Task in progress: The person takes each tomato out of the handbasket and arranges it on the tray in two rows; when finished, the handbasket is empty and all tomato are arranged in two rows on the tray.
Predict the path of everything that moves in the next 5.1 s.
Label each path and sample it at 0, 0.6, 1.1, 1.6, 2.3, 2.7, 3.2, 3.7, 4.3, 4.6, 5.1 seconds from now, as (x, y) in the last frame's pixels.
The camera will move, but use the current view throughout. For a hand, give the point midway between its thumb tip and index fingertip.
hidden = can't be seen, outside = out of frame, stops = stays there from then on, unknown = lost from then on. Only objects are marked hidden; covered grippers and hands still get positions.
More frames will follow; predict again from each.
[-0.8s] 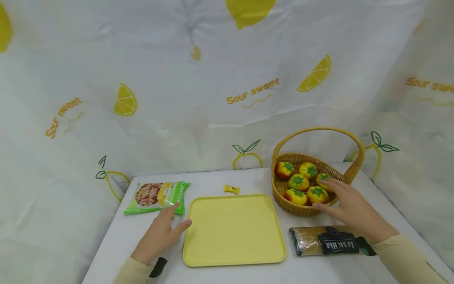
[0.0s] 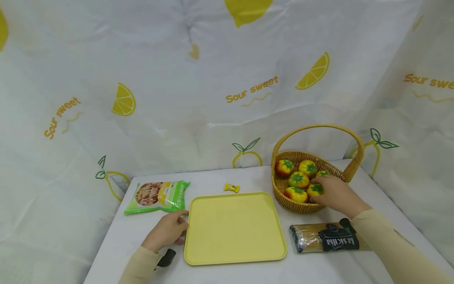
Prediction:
yellow-red tomato: (316, 192) (316, 188) (296, 180) (242, 192) (208, 207) (206, 208) (206, 209) (208, 210) (201, 211) stops
right hand: (318, 193) (319, 189) (297, 180) (243, 192) (207, 207) (205, 209) (205, 209) (209, 205) (291, 190) (302, 193) (298, 192)

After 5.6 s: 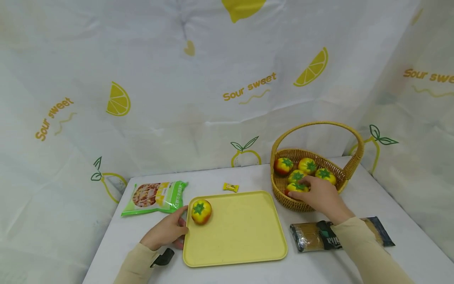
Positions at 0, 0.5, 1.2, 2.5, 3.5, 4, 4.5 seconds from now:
yellow-red tomato: (297, 190) (281, 182) (238, 200) (227, 209) stops
right hand: (300, 190) (284, 181) (241, 200) (229, 209) (291, 183) (324, 175) (326, 175)

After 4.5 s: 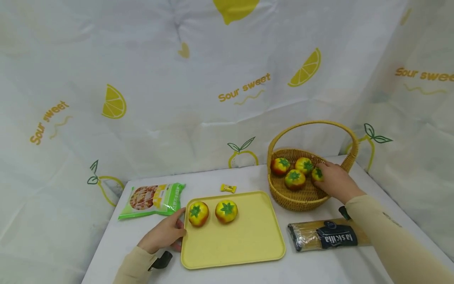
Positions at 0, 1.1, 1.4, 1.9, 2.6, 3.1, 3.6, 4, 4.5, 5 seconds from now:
yellow-red tomato: (320, 174) (312, 174) (290, 179) (257, 195) (252, 204) stops
right hand: (322, 174) (313, 174) (291, 179) (259, 195) (254, 206) (253, 207) (254, 205) (259, 198) (295, 178) (297, 177)

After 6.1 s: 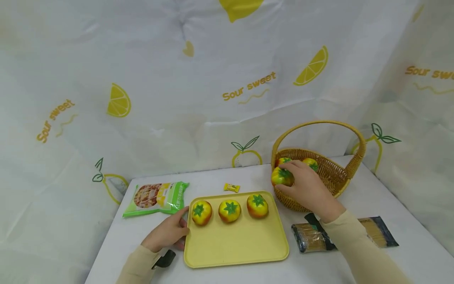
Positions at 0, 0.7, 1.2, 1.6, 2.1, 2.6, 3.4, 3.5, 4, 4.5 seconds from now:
yellow-red tomato: (283, 177) (211, 229) (202, 243) stops
right hand: (283, 178) (211, 231) (202, 246) (201, 247) (200, 247) (200, 247) (212, 230) (227, 219) (296, 179) (317, 168)

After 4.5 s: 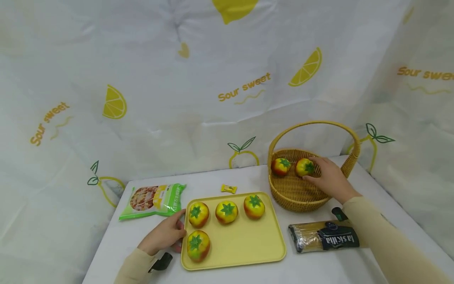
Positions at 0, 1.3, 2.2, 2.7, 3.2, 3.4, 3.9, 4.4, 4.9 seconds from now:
yellow-red tomato: (305, 167) (306, 169) (289, 183) (256, 207) (235, 233) (232, 238) stops
right hand: (313, 168) (310, 167) (292, 183) (261, 206) (236, 233) (233, 239) (231, 242) (231, 241) (232, 236)

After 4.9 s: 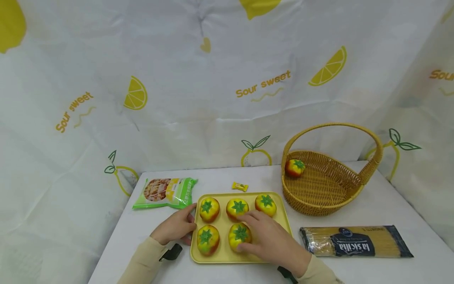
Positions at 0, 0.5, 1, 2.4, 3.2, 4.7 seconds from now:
yellow-red tomato: (295, 168) (295, 168) (295, 168) (295, 167) (299, 167) (267, 231)
right hand: (242, 234) (246, 229) (269, 206) (300, 164) (300, 166) (268, 231)

